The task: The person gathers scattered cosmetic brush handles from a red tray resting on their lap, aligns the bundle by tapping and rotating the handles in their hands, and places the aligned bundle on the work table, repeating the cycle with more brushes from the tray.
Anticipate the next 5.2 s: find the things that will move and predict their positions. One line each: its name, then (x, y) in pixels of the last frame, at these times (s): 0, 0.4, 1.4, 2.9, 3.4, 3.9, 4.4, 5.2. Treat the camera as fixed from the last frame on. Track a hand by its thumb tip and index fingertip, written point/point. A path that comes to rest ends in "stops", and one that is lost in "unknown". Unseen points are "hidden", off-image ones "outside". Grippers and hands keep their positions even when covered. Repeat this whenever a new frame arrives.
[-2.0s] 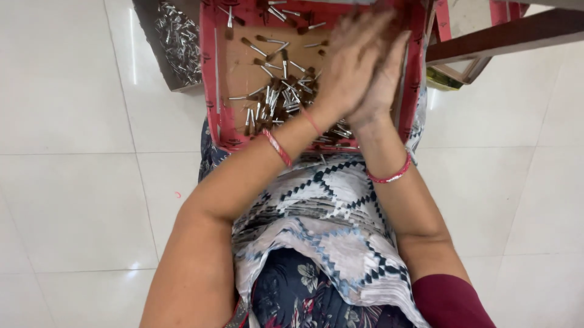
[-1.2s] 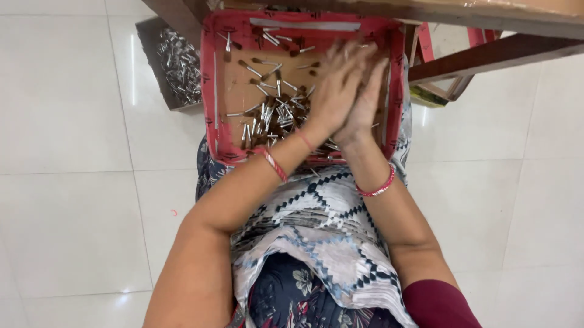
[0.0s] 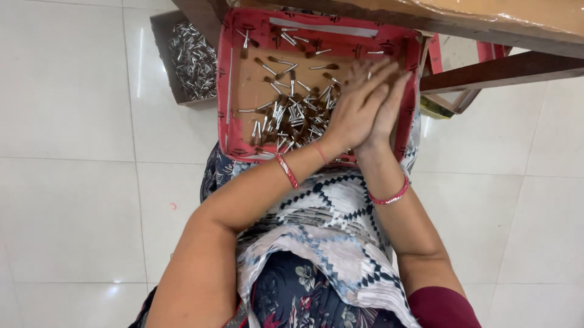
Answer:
left hand: (384, 90)/(394, 65) (380, 79)/(387, 55) (368, 66)/(372, 46) (355, 82)/(369, 54) (363, 90)/(376, 67) (374, 97)/(388, 78) (384, 86)/(399, 61) (394, 101)/(409, 77)
right hand: (410, 83)/(373, 55) (409, 78)/(381, 58) (403, 81)/(375, 66) (378, 111)/(369, 90) (392, 92)/(360, 66) (395, 96)/(365, 66) (406, 76)/(374, 45) (409, 92)/(377, 60)

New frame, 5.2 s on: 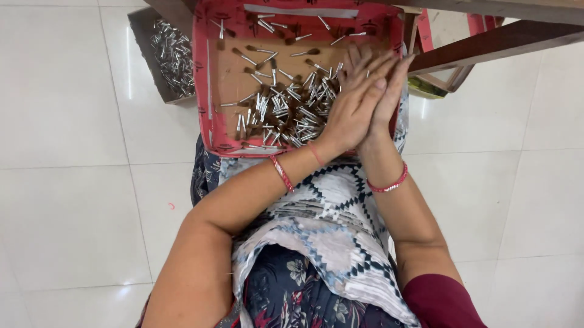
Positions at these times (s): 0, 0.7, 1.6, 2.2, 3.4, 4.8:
bundle of small silver brushes with brown bristles: hidden hidden (342, 111) (342, 118) (343, 109) (322, 128)
left hand: (382, 84)/(395, 58) (376, 78)/(386, 49) (342, 83)/(366, 55) (336, 97)/(367, 65) (324, 111)/(339, 86) (313, 134)/(348, 108)
right hand: (397, 74)/(361, 43) (405, 74)/(379, 52) (387, 95)/(361, 69) (381, 101)/(339, 78) (373, 87)/(338, 76) (313, 132)/(328, 88)

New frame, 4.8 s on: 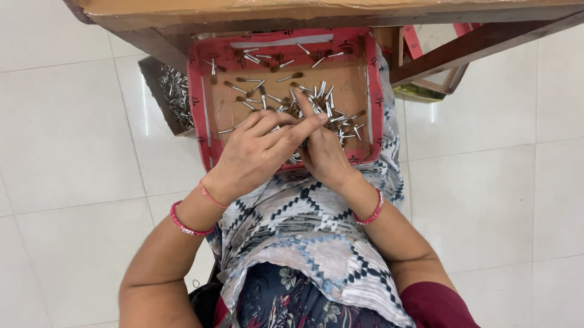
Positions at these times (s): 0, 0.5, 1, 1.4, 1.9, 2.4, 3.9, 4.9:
bundle of small silver brushes with brown bristles: (308, 137) (313, 135) (321, 139) (324, 139) (320, 143) (311, 140) (315, 147) (316, 151)
left hand: (293, 143)/(318, 114) (279, 131)/(257, 89) (286, 144)/(269, 103) (290, 146)/(270, 96) (286, 148)/(276, 106) (286, 140)/(283, 122) (283, 141)/(276, 112) (280, 154)/(282, 116)
right hand: (303, 141)/(305, 99) (300, 140)/(294, 121) (299, 139)/(299, 132) (301, 140)/(303, 135) (301, 143)/(299, 135) (293, 144)/(294, 112) (294, 148)/(291, 127) (313, 150)/(295, 134)

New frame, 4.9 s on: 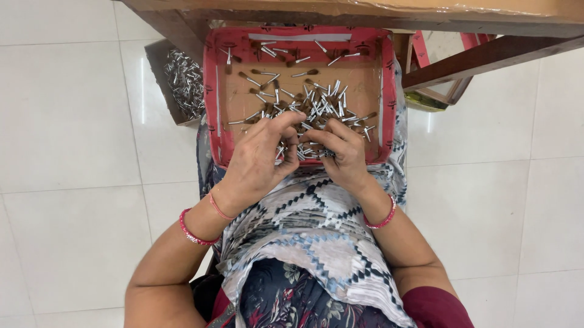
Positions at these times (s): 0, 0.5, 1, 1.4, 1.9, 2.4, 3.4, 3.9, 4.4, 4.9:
bundle of small silver brushes with brown bristles: (326, 151) (328, 149) (325, 151) (324, 149) (319, 151) (316, 152) (334, 148) (329, 151) (326, 127) hidden
left hand: (293, 152)/(301, 114) (292, 150)/(292, 124) (288, 153)/(299, 117) (279, 135)/(276, 117) (311, 152)/(316, 136) (308, 153)/(326, 123) (297, 148)/(288, 95) (290, 152)/(285, 108) (302, 182)/(305, 172) (304, 180)/(316, 166)
right hand: (322, 150)/(306, 133) (314, 147)/(305, 137) (316, 148)/(304, 134) (309, 150)/(300, 126) (305, 155)/(338, 93) (305, 152)/(326, 108) (310, 144)/(310, 135) (315, 152)/(304, 138) (315, 125)/(318, 108) (327, 161)/(335, 149)

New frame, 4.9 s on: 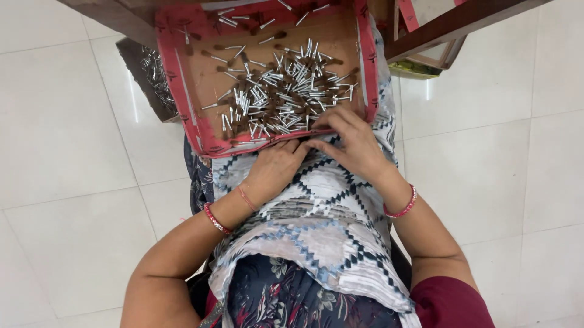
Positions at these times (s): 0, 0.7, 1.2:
left hand: (295, 159)/(305, 144) (281, 91)/(277, 85) (302, 126)/(306, 121)
right hand: (314, 138)/(320, 124) (394, 124)/(400, 117) (354, 166)/(354, 154)

